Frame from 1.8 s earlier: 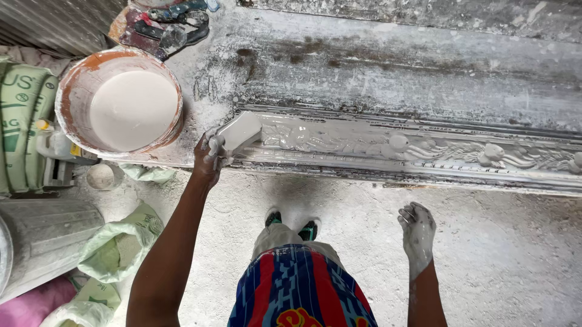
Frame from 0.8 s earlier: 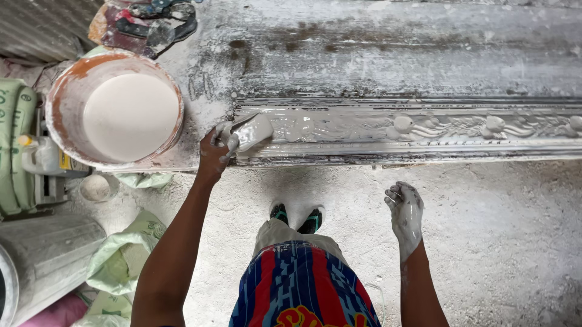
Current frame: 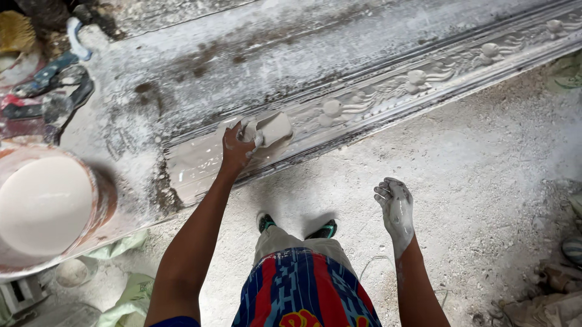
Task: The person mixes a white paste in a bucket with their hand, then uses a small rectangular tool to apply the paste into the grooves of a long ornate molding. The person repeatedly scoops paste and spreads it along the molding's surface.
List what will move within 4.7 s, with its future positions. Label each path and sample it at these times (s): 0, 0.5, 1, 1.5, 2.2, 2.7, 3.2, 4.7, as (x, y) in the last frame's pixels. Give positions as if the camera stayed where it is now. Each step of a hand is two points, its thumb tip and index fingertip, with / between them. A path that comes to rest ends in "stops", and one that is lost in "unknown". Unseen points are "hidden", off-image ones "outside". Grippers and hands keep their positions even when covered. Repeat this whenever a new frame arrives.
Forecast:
small rectangular plaster-coated scoop: (269, 130) (324, 112) (393, 84) (453, 64) (555, 20) outside outside (552, 34)
left hand: (262, 132)/(255, 120) (316, 115)/(306, 105) (385, 88)/(382, 75) (444, 67)/(440, 49) (549, 27)/(551, 8) outside outside (561, 39)/(550, 35)
right hand: (393, 183)/(388, 179) (436, 169)/(426, 166) (494, 147)/(486, 145) (543, 107)/(535, 106) outside outside outside outside

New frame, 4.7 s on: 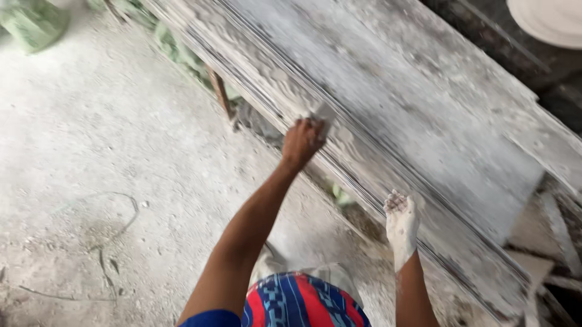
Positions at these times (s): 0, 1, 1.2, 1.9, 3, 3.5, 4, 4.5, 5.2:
small rectangular plaster-coated scoop: (321, 119) outside outside outside outside outside outside outside outside
left hand: (326, 136)/(322, 121) outside outside outside outside outside outside outside outside
right hand: (412, 191)/(396, 188) (229, 9)/(222, 12) (219, 1)/(212, 4) outside outside outside outside outside (112, 2)/(118, 4)

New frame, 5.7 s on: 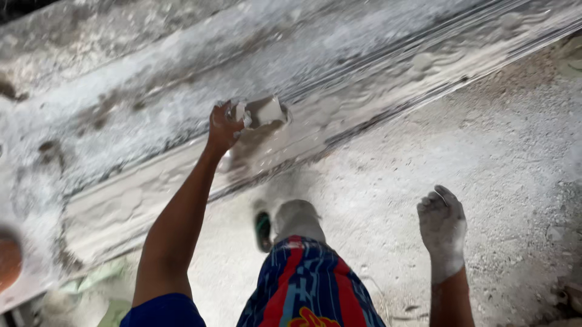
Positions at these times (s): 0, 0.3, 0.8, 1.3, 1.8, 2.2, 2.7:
small rectangular plaster-coated scoop: (262, 113) (326, 77) (440, 25) outside outside outside outside
left hand: (249, 118)/(254, 108) (309, 84)/(319, 74) (433, 30)/(430, 8) outside outside outside outside
right hand: (447, 194)/(440, 190) (507, 164)/(499, 159) outside outside outside outside outside

